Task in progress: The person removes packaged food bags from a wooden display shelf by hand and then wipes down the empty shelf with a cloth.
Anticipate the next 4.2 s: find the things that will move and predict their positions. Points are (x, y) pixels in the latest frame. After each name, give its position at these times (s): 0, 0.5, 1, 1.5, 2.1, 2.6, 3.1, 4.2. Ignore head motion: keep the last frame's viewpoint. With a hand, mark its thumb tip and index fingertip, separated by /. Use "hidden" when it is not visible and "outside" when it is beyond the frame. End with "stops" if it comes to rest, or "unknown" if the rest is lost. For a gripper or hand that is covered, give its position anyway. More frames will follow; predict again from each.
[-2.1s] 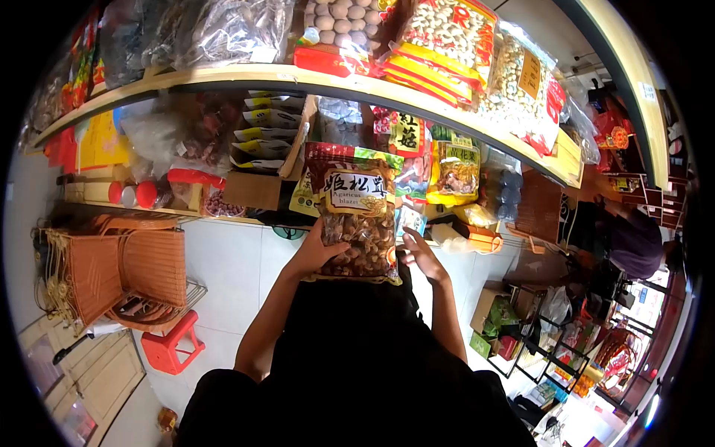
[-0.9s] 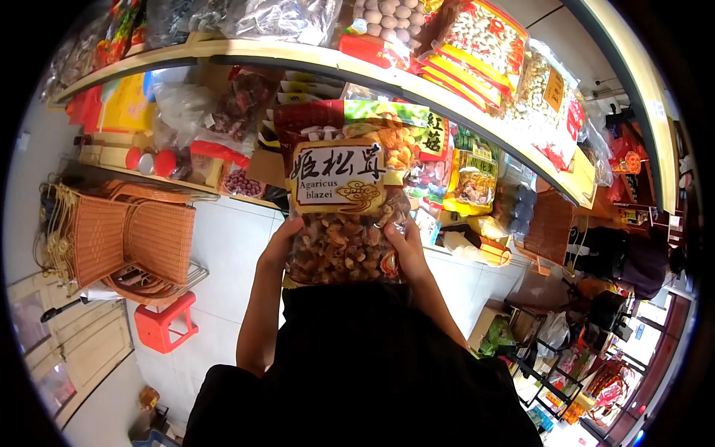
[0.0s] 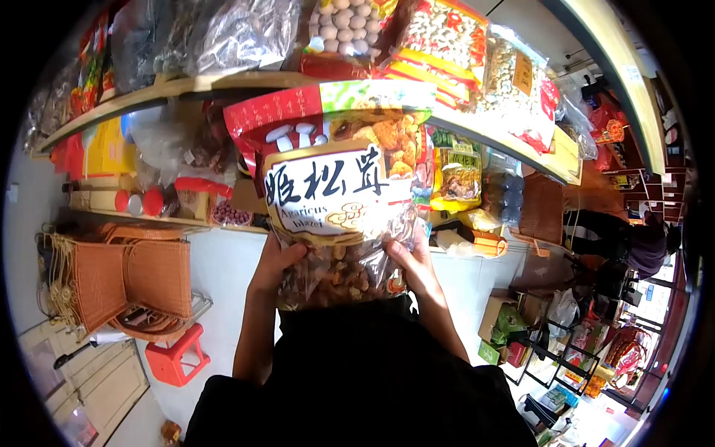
Agaricus blazei mushroom bag: (333, 196) (404, 149) (567, 87) (579, 64) hidden hidden hidden hidden
left hand: (303, 247)/(299, 212) (328, 239)/(328, 176) unknown
right hand: (388, 243)/(391, 210) (460, 256)/(469, 203) (602, 222)/(595, 166) (626, 182)/(614, 135) unknown

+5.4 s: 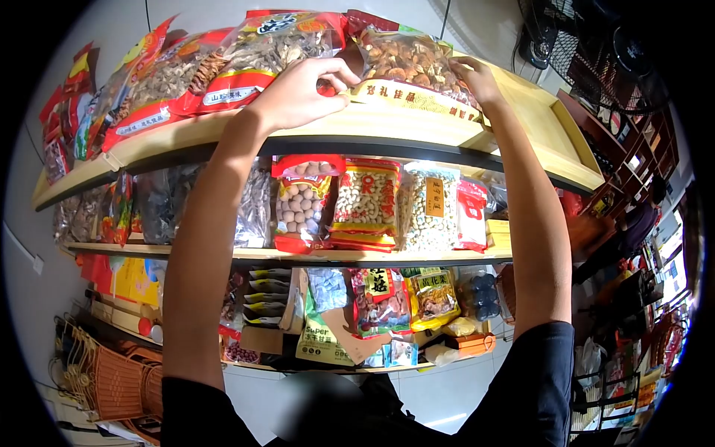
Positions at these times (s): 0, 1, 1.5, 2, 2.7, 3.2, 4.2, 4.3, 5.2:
Agaricus blazei mushroom bag: (411, 67) (412, 64) (413, 66) (405, 62) (430, 64) (413, 60) (414, 61) (412, 61) (428, 69)
left hand: (344, 99)/(355, 83) (355, 96)/(350, 97) (352, 94)/(343, 100) (369, 97)/(373, 63) (426, 72)/(415, 39) (429, 66)/(415, 46) stops
right hand: (450, 59)/(449, 62) (456, 59)/(455, 60) (453, 58)/(451, 59) (442, 62)/(442, 58) (447, 61)/(446, 60) (452, 61)/(450, 63) (449, 66)/(457, 80) stops

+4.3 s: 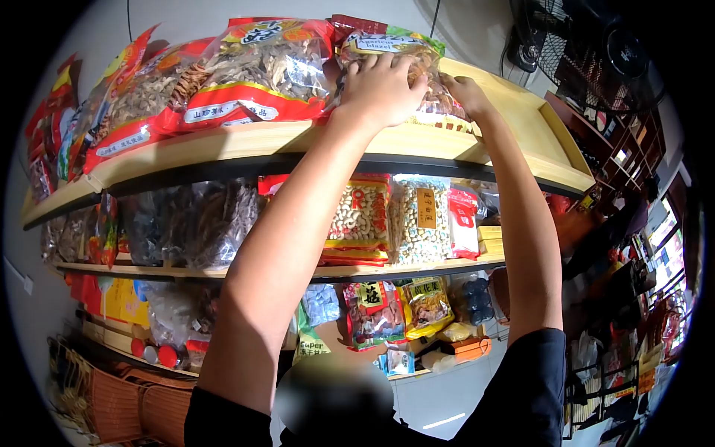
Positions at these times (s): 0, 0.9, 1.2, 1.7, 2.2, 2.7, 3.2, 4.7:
Agaricus blazei mushroom bag: (402, 69) (418, 77) (419, 78) (420, 77) (426, 84) stops

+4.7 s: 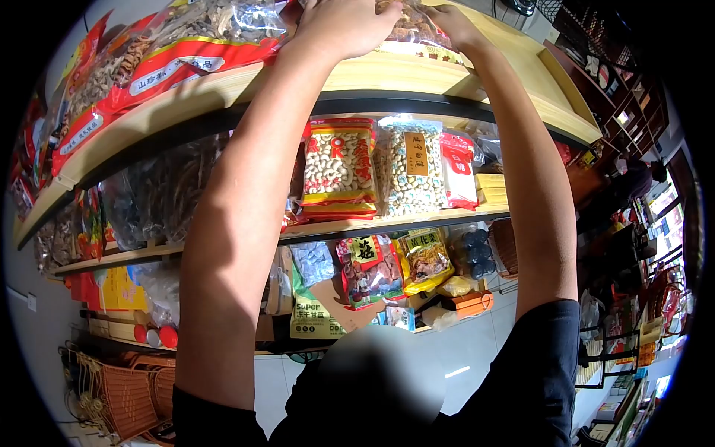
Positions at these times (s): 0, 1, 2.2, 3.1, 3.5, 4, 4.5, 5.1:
Agaricus blazei mushroom bag: (407, 20) (409, 27) (408, 27) (413, 37) (408, 23) stops
left hand: (401, 1)/outside (404, 2)/outside outside (402, 5)/outside outside (372, 294)/(364, 282) (363, 291)/(353, 282) (356, 290)/(353, 292)
right hand: (417, 7)/(423, 14) (416, 6)/(423, 19) (418, 8)/(404, 15) (433, 16)/(416, 15) (429, 265)/(427, 259) (400, 284)/(404, 268) (388, 292)/(394, 276) (396, 288)/(394, 284)

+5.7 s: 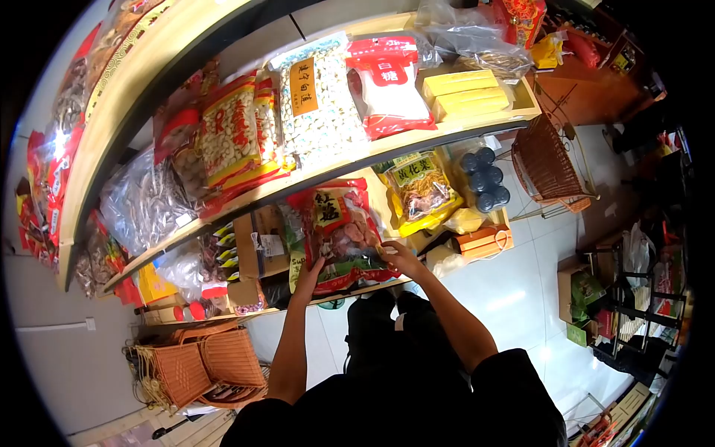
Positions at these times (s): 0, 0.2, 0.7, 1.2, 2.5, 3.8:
red and green bag of red mushrooms: (342, 235) (344, 250) (351, 263) (402, 278) (626, 88) hidden
left hand: (321, 257)/(317, 250) (328, 281)/(324, 274) (331, 299)/(330, 294) (353, 312)/(356, 298) (326, 358)/(347, 119) unknown
right hand: (382, 256)/(381, 246) (398, 264)/(399, 252) (397, 280)/(396, 265) (460, 329)/(471, 293) unknown

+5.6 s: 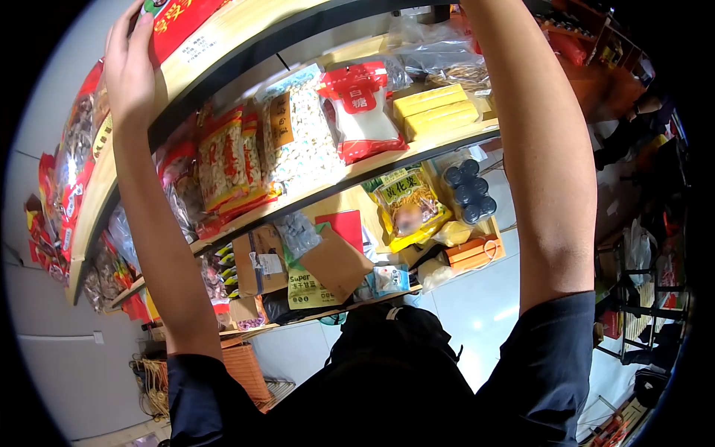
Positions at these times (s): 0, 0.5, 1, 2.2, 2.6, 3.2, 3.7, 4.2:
red and green bag of red mushrooms: hidden hidden (200, 13) outside (151, 62) hidden hidden hidden
yellow bag of dried daylily: (409, 205) (409, 205) (409, 205) (409, 205) (409, 205) (409, 212) (403, 213) (386, 216)

